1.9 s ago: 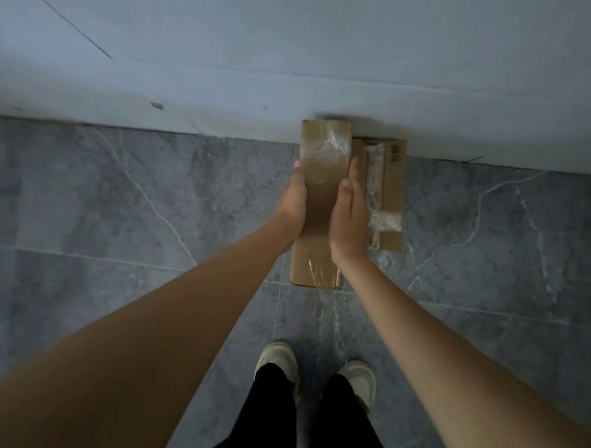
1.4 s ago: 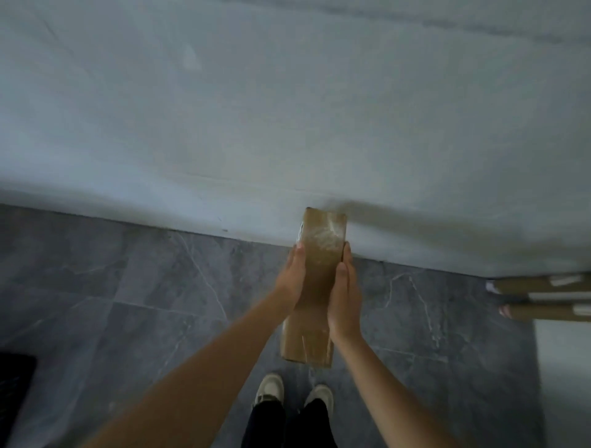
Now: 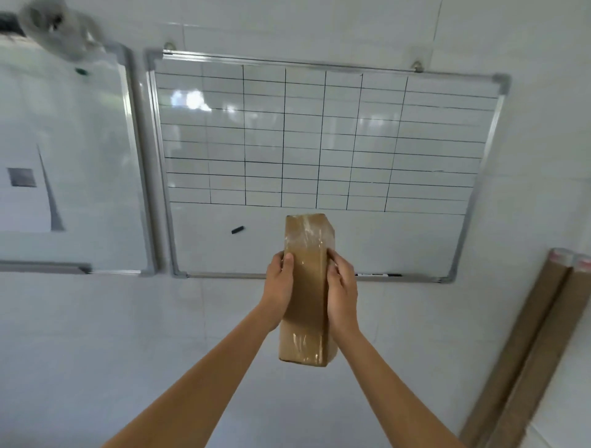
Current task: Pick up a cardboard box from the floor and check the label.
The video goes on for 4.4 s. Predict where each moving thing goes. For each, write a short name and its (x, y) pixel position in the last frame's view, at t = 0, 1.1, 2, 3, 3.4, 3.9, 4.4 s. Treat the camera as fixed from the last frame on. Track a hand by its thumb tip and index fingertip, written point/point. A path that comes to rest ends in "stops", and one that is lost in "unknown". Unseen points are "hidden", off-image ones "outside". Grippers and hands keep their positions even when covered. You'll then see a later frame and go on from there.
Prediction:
long cardboard box with green note and shipping label: (308, 289) (314, 259) (319, 258) (328, 265) (338, 258) (330, 256) (329, 277)
left hand: (288, 252)/(291, 251) (298, 220)/(300, 226) (340, 234)/(283, 220) (327, 233)/(323, 226) (320, 225)/(309, 208) (308, 234)/(309, 226) (311, 242)/(319, 243)
right hand: (331, 264)/(328, 250) (333, 233)/(339, 222) (348, 233)/(362, 213) (355, 233)/(320, 234) (355, 231)/(375, 223) (355, 227)/(346, 226) (365, 226)/(351, 233)

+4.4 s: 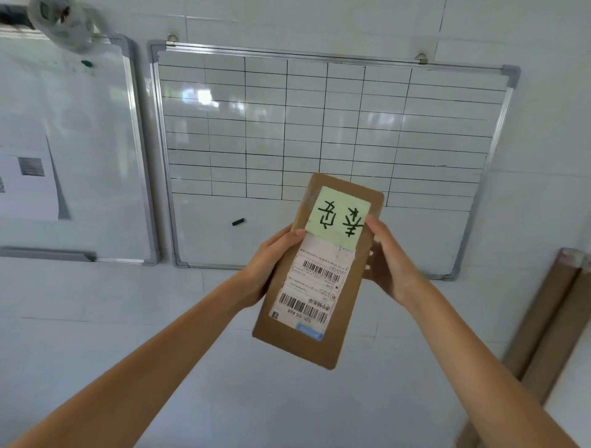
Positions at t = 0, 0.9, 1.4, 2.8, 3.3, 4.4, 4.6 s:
long cardboard box with green note and shipping label: (322, 268) (331, 242) (308, 267) (313, 266) (331, 257) (236, 300) (234, 307)
left hand: (304, 232)/(313, 234) (281, 248)/(291, 251) (258, 248)/(267, 254) (297, 254)/(287, 244) (313, 242)/(299, 211) (198, 272)/(205, 254) (194, 283)/(202, 263)
right hand: (358, 217)/(347, 225) (377, 224)/(379, 232) (360, 249)/(357, 248) (320, 269)/(346, 250) (373, 235)/(335, 236) (264, 272)/(255, 263) (263, 277)/(252, 269)

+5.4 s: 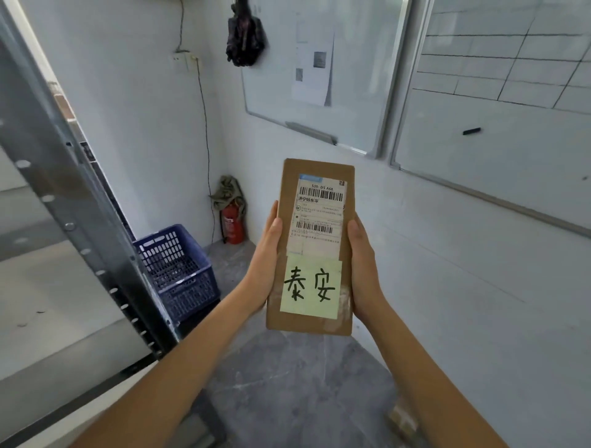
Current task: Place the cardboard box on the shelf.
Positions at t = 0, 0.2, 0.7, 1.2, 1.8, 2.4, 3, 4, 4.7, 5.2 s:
long cardboard box with green note and shipping label: (313, 246) (279, 259) (121, 333) outside outside hidden hidden hidden hidden hidden
left hand: (280, 221)/(281, 203) (242, 233)/(242, 210) (39, 316)/(66, 273) outside unknown
right hand: (346, 220)/(335, 209) (310, 231)/(299, 218) (152, 288)/(162, 257) outside outside unknown

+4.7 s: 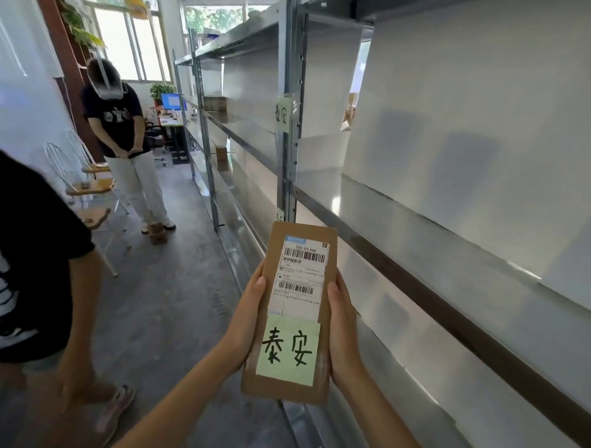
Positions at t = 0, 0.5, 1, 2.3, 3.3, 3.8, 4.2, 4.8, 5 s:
long cardboard box with green note and shipping label: (295, 309) (279, 289) (267, 273) (321, 197) (355, 185) (371, 195) (372, 194) (368, 191) (368, 191)

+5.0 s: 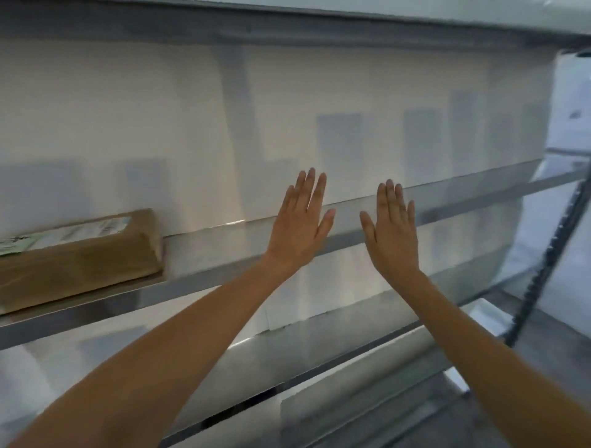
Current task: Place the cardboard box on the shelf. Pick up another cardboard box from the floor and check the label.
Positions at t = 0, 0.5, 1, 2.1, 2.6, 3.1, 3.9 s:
left hand: (330, 208)/(319, 175) (555, 225)/(547, 189) outside outside outside outside outside
right hand: (363, 213)/(384, 184) outside outside outside outside outside outside

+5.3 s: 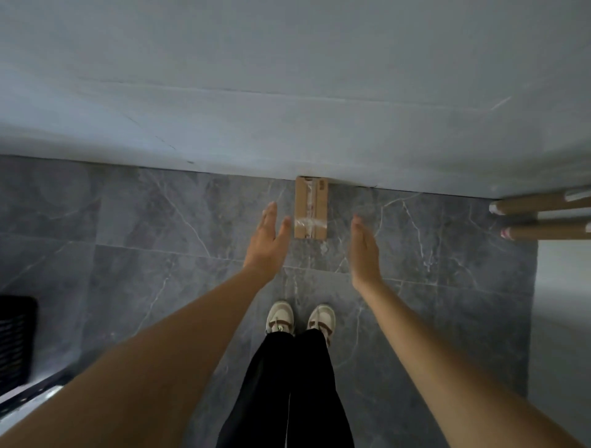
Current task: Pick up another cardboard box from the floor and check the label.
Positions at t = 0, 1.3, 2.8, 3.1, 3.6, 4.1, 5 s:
left hand: (288, 215)/(274, 200) (280, 178)/(288, 187) unknown
right hand: (354, 223)/(355, 215) (331, 178)/(317, 183) unknown

